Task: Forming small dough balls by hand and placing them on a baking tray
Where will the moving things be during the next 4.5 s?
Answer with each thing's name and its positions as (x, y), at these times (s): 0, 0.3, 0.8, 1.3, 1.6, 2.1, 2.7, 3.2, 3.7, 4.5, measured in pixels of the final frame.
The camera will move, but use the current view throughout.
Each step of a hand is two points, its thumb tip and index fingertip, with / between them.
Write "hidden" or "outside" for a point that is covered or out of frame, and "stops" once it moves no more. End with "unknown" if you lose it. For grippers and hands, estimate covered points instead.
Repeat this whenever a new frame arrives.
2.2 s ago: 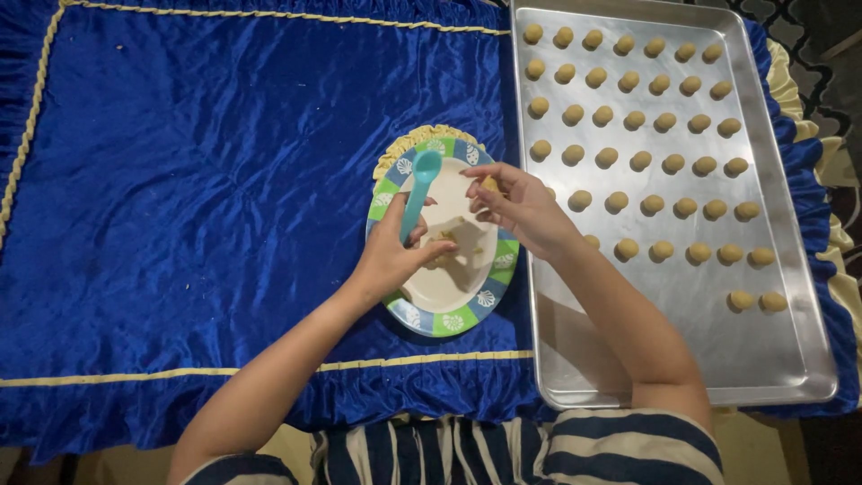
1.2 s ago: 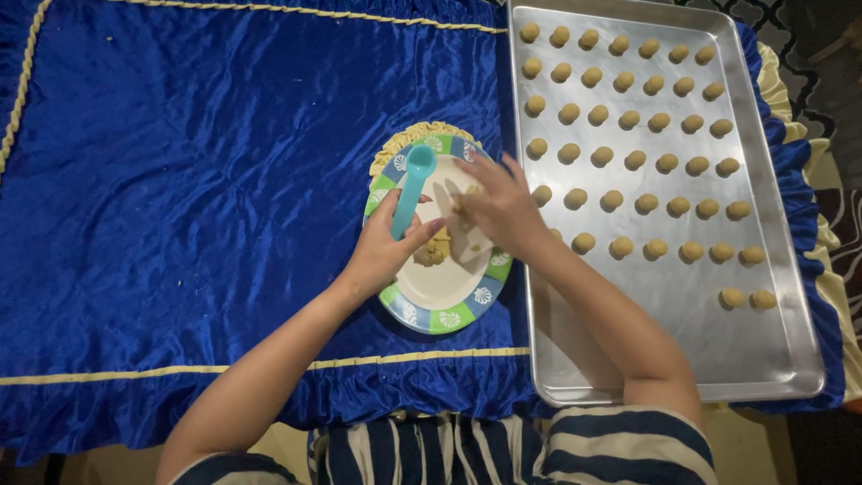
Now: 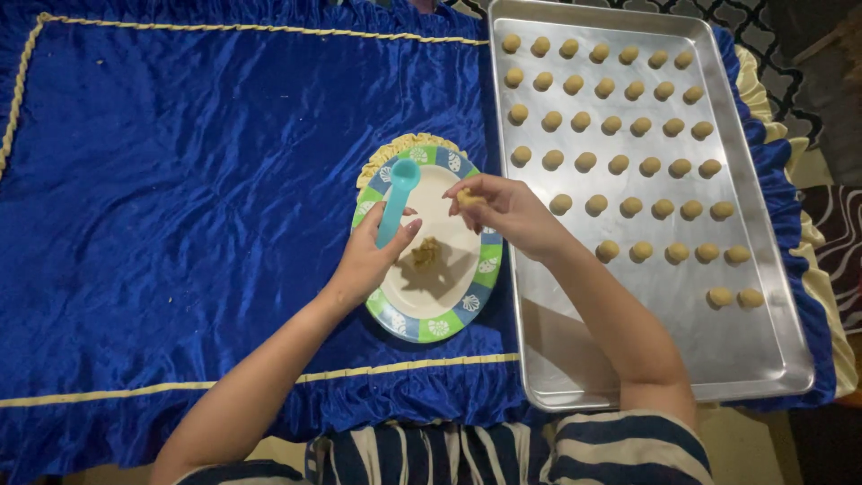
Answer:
turquoise measuring spoon: (397, 202) (405, 207) (410, 209) (414, 217) (420, 224) (423, 230) (432, 236) (433, 233) (422, 227) (423, 233)
small yellow dough ball: (469, 199) (474, 195) (465, 201) (459, 200) (456, 196) (448, 209) (457, 212) (458, 213) (445, 205) (451, 209)
left hand: (420, 223)/(412, 214) (426, 228)/(420, 220) (431, 233)/(426, 223) (413, 233)/(423, 222) (419, 239)/(431, 229) (424, 243)/(438, 232) (429, 252)/(445, 244) (429, 250)/(447, 239) (418, 243)/(435, 229) (421, 246)/(440, 236)
right hand: (466, 209)/(452, 192) (478, 200)/(463, 192) (487, 181)/(468, 180) (465, 194)/(451, 184) (456, 205)/(442, 171) (447, 214)/(433, 182) (449, 217)/(439, 210) (462, 202)/(443, 182) (474, 183)/(448, 184) (441, 228)/(434, 184)

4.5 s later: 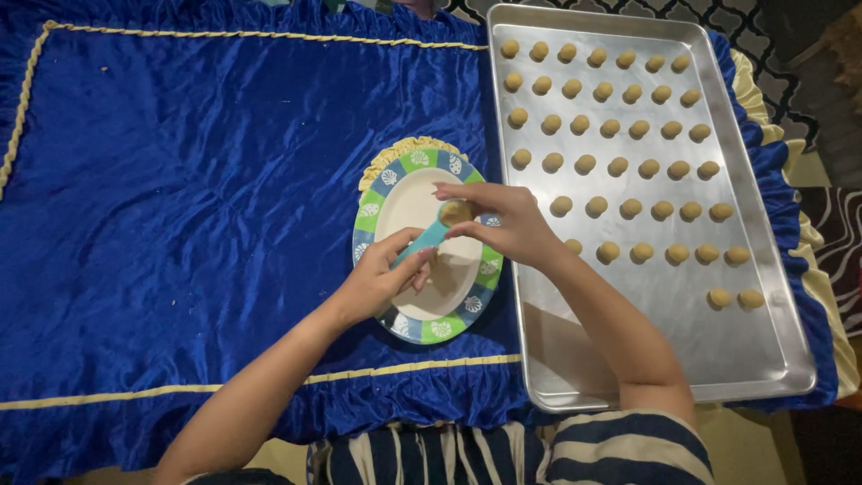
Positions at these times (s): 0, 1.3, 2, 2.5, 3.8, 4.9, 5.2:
turquoise measuring spoon: (428, 237) (403, 222) (407, 218) (414, 211) stops
small yellow dough ball: (455, 213) (486, 172) (439, 219) hidden hidden hidden hidden
left hand: (426, 250)/(444, 240) (397, 238)/(380, 236) (420, 168)/(449, 114) (436, 172)/(475, 163) (471, 196)/(500, 172) (458, 163)/(497, 159) (472, 172)/(520, 149)
right hand: (446, 233)/(438, 188) (484, 183)/(469, 153) (423, 228)/(424, 193) (449, 213)/(455, 104) (438, 237)/(417, 141) (436, 235)/(426, 130) (427, 238)/(400, 155)

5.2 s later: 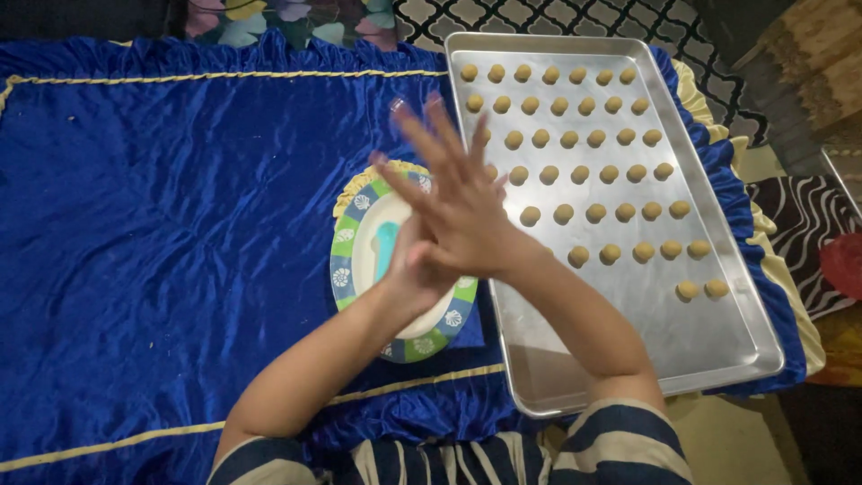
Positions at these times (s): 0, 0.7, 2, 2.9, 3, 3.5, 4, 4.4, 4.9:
left hand: (437, 194)/(481, 168) (429, 185)/(463, 174) (423, 211)/(441, 184) (410, 169)/(459, 138) (433, 183)/(470, 157) (424, 187)/(454, 167) (389, 249)/(387, 218) (407, 234)/(413, 190) (402, 196)/(413, 177)
right hand: (399, 263)/(364, 185) (401, 236)/(373, 155) (391, 263)/(357, 188) (394, 314)/(340, 237) (402, 291)/(351, 205) (406, 277)/(368, 192) (400, 248)/(362, 167) (398, 284)/(356, 196) (406, 276)/(362, 185)

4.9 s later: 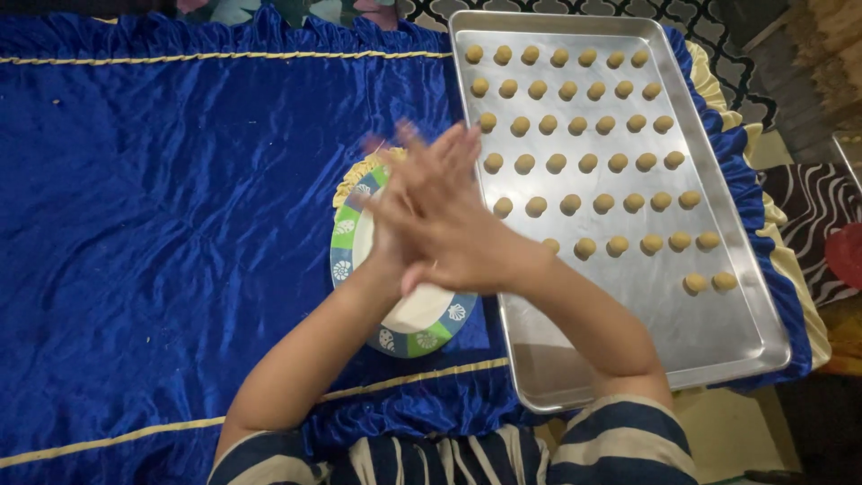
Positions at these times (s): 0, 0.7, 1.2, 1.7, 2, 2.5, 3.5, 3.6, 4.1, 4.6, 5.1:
small yellow dough ball: hidden hidden hidden (458, 188) (473, 194) (467, 200) (463, 210) (473, 213) (467, 211) stops
left hand: (403, 182)/(414, 162) (420, 223)/(432, 159) (467, 204)/(504, 188) (439, 162)/(481, 155) (475, 189)/(492, 169) (473, 205)/(486, 172) (478, 220)/(490, 169) (473, 208)/(495, 167) (470, 203)/(487, 176) (466, 199)/(482, 181) (457, 185)/(490, 170)
right hand: (406, 266)/(361, 170) (400, 275)/(359, 185) (397, 250)/(368, 168) (440, 198)/(447, 162) (448, 209)/(469, 161) (450, 210)/(469, 166) (453, 208)/(454, 188) (454, 207)/(460, 184) (449, 213)/(458, 187) (452, 208)/(453, 185) (466, 210)/(472, 180)

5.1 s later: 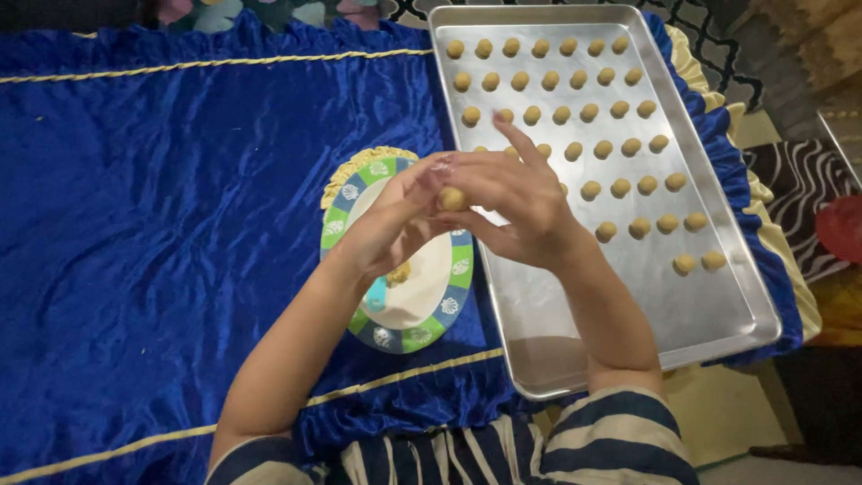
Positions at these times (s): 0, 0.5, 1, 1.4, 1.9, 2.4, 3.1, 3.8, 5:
turquoise measuring spoon: (377, 290) (377, 290) (377, 290) (377, 290) (377, 290) (377, 290) (368, 247) (316, 216) (342, 208)
small yellow dough ball: (451, 198) (737, 192) (654, 252) (662, 259) (652, 260) stops
crumbly lump of yellow dough: (399, 272) (399, 272) (399, 272) (399, 272) (399, 272) (399, 272) (394, 254) (394, 231) (386, 240)
left hand: (436, 178)/(469, 161) (495, 216)/(520, 211) (513, 228)/(530, 223) (504, 219)/(526, 213) (479, 210)/(499, 205) (443, 230)/(455, 217) (377, 236)/(363, 241) (308, 197)/(316, 198) (406, 256)/(359, 203)
right hand: (446, 202)/(450, 172) (724, 211)/(740, 170) (654, 256)/(663, 244) (665, 240)/(664, 207) (693, 255)/(684, 223) (648, 254)/(659, 216) (394, 266)/(396, 237) (398, 218)/(381, 211) (387, 235)/(374, 235)

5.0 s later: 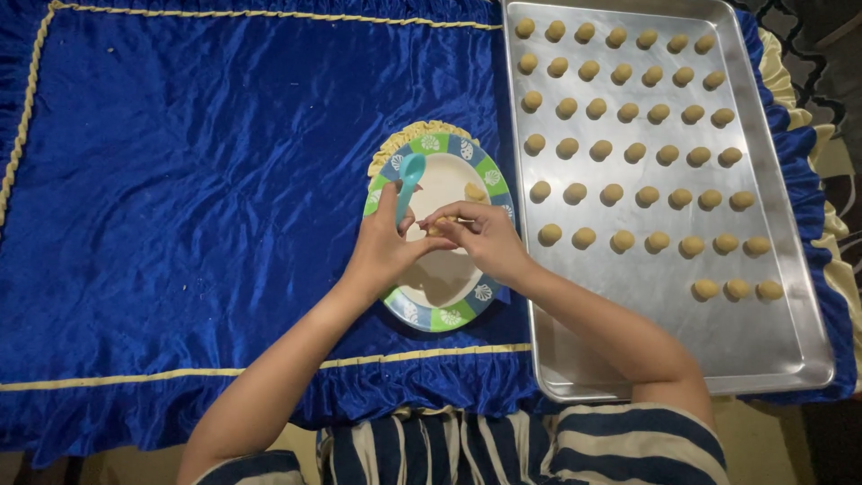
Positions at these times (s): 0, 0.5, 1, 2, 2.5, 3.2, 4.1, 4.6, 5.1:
turquoise measuring spoon: (405, 189) (394, 180) (381, 174) (381, 175) (381, 178) (386, 176) (384, 177) (386, 178) (390, 182)
crumbly lump of yellow dough: (438, 226) (437, 214) (420, 210) stops
small scrap of yellow dough: (474, 193) hidden hidden hidden hidden (445, 208) (462, 203) (452, 203) (475, 195)
left hand: (453, 245)/(415, 185) (438, 227)/(396, 172) (418, 200)/(387, 173) (411, 190)/(391, 180) (407, 188)/(393, 180) (409, 186)/(399, 183) (407, 185)/(403, 181) (407, 186)/(405, 181) (411, 192)/(408, 186)
right hand: (439, 221)/(426, 219) (470, 179)/(451, 179) (459, 214)/(451, 172) (434, 243)/(413, 218) (449, 233)/(426, 213) (449, 216)/(439, 204) (465, 214)/(448, 191) (462, 203)/(452, 197) (464, 198)/(454, 196)

